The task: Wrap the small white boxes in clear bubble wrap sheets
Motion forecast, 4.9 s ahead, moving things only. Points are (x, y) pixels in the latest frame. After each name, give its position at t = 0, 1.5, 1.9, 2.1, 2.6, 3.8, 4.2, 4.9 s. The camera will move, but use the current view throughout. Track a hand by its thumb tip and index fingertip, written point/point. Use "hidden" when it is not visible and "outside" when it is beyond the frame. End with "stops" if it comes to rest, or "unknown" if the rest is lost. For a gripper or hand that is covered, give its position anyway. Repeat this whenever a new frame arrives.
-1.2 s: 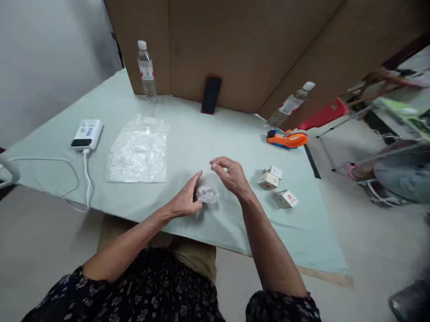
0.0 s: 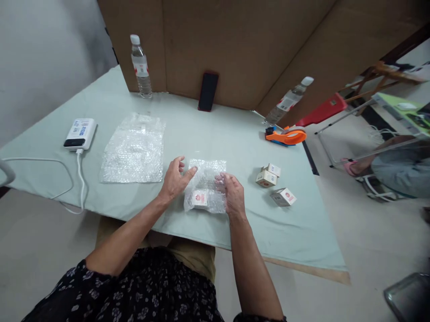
small white box with red logo: (200, 199) (223, 191) (246, 196) (245, 197) (251, 196) (251, 196) (251, 196) (267, 200)
left hand: (196, 168)/(187, 159) (181, 181)/(179, 165) (182, 181)/(183, 167) (184, 183)/(190, 178) (184, 184)/(188, 178) (180, 184)/(186, 169) (180, 184)/(185, 170) (182, 184)/(185, 172)
right hand: (224, 174)/(221, 176) (223, 197)/(227, 182) (245, 199)/(255, 188) (242, 199)/(245, 195) (247, 204)/(256, 193) (226, 192)/(229, 185) (228, 192)/(228, 186) (258, 203)/(269, 189)

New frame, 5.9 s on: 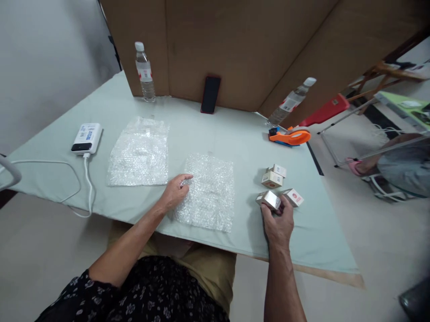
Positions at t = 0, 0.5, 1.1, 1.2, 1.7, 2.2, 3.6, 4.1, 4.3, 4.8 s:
small white box with red logo: (269, 200) (266, 200) (265, 199) (268, 201) (288, 202) (237, 191) (214, 193) (215, 192) (213, 199) (207, 203)
clear bubble wrap sheet: (206, 191) (208, 185) (171, 162) (158, 162) (204, 183) (206, 189) (212, 176) (214, 176) (213, 179) (210, 180)
left hand: (187, 187)/(192, 177) (191, 180)/(195, 169) (148, 161)/(155, 149) (135, 161)/(142, 149) (194, 166)/(204, 153) (188, 183)/(196, 178) (201, 197)/(202, 193) (208, 186)/(206, 188) (207, 191)/(206, 193) (203, 191)/(201, 192)
right hand: (262, 203)/(279, 194) (262, 203)/(278, 194) (261, 202)/(278, 194) (262, 202)/(278, 194) (275, 204)/(289, 197) (225, 195)/(230, 180) (219, 197)/(217, 198) (218, 187)/(216, 188) (217, 192)/(215, 193) (208, 206)/(202, 200)

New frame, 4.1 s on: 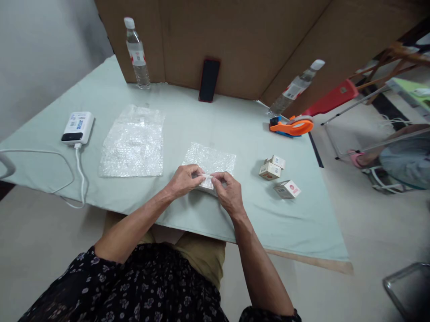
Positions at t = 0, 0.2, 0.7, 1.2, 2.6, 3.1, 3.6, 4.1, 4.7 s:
small white box with red logo: (208, 182) (206, 188) (201, 189) (192, 187) (208, 191) (212, 190) (205, 183) (207, 190) (207, 192)
clear bubble wrap sheet: (210, 166) (209, 170) (205, 171) (206, 171) (214, 178) (211, 175) (207, 172) (208, 177) (208, 183)
left hand: (204, 177)/(202, 179) (203, 182)/(201, 184) (199, 182)/(196, 183) (182, 179)/(178, 172) (202, 191)/(208, 189) (204, 191)/(206, 191) (205, 192)/(208, 172) (204, 189)/(209, 175) (204, 188)/(204, 174)
right hand: (214, 178)/(212, 179) (212, 183)/(211, 184) (203, 197)/(197, 191) (197, 191)/(196, 184) (224, 199)/(237, 189) (214, 185)/(220, 173) (210, 194)/(202, 173) (223, 179)/(226, 168) (206, 168)/(206, 170)

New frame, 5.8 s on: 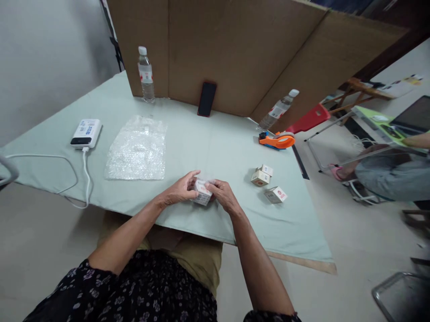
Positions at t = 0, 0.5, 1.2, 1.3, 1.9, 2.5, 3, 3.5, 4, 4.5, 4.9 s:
small white box with red logo: (202, 191) (202, 190) (201, 189) (200, 188) (204, 187) (244, 161) stops
clear bubble wrap sheet: (202, 191) (202, 189) (201, 189) (200, 188) (204, 187) (244, 161) stops
clear bubble wrap sheet: (136, 155) (136, 155) (136, 155) (136, 155) (136, 155) (136, 155) (136, 155) (142, 152) (145, 158) (154, 161) (195, 184)
clear bubble wrap sheet: hidden hidden hidden hidden hidden hidden hidden (132, 150) (137, 157) (133, 158) (142, 159)
left hand: (200, 194)/(202, 172) (200, 192)/(201, 168) (198, 183)/(199, 172) (198, 183)/(200, 173) (194, 182)/(195, 173) (185, 191)/(189, 183) (140, 184)/(139, 173) (130, 168)/(138, 172) (125, 172)/(125, 174) (123, 170)/(125, 180) (133, 178)/(127, 177)
right hand: (205, 183)/(206, 189) (206, 175)/(206, 175) (205, 184)/(200, 183) (200, 191)/(199, 182) (205, 192)/(205, 180) (243, 161)/(247, 153) (157, 178)/(153, 176) (169, 165)/(164, 166) (170, 174)/(167, 175) (172, 166)/(176, 168) (222, 200)/(224, 202)

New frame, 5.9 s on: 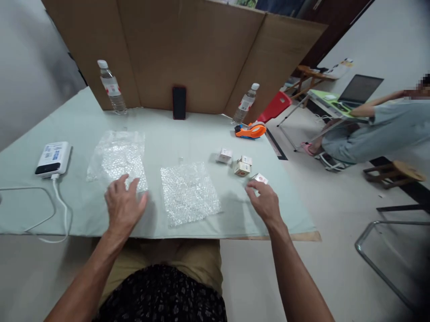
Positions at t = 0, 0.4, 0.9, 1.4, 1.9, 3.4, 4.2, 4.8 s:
clear bubble wrap sheet: (189, 192) (191, 192) (186, 202) (188, 199) (186, 198) (187, 185) stops
small white box with red logo: (242, 169) (240, 170) (242, 171) (197, 197) (189, 194) (188, 196) (185, 199) (175, 200)
left hand: (140, 190)/(134, 179) (172, 205)/(173, 194) (177, 221)/(176, 213) (179, 218)/(178, 207) (170, 227)/(175, 217) (183, 196)/(182, 198) (183, 196)/(181, 197) (164, 195)/(162, 189)
right hand: (247, 187)/(244, 186) (242, 174)/(244, 166) (244, 175)/(245, 167) (198, 190)/(196, 193) (191, 201)/(189, 188) (195, 200)/(196, 201) (196, 208)/(189, 202) (183, 202)/(180, 199)

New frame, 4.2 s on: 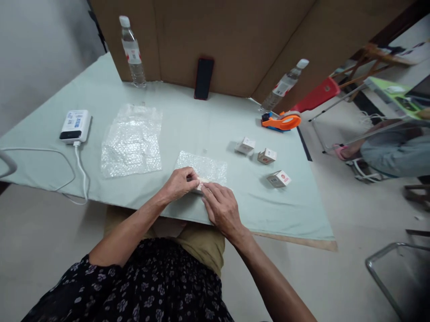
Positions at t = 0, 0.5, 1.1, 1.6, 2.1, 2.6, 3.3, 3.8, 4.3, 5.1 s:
clear bubble wrap sheet: (201, 172) (203, 172) (206, 173) (211, 172) (212, 177) (208, 172) (203, 168) (205, 174) (206, 180) (203, 187)
small white box with red logo: (201, 185) (190, 184) (192, 186) (200, 187) (207, 187) (209, 185) (200, 177) (204, 187) stops
left hand: (199, 182)/(196, 183) (179, 177)/(177, 171) (184, 179)/(180, 180) (196, 186)/(203, 183) (200, 187)/(206, 185) (202, 186)/(204, 188) (200, 183)/(200, 175) (200, 185)/(201, 183) (201, 184)/(205, 179) (198, 183)/(202, 181)
right hand: (211, 196)/(204, 189) (198, 188)/(195, 184) (197, 188)/(197, 185) (203, 192)/(201, 191) (222, 192)/(234, 183) (212, 180)/(217, 172) (204, 188)/(200, 168) (217, 175)/(221, 166) (204, 167)/(206, 169) (205, 194)/(199, 182)

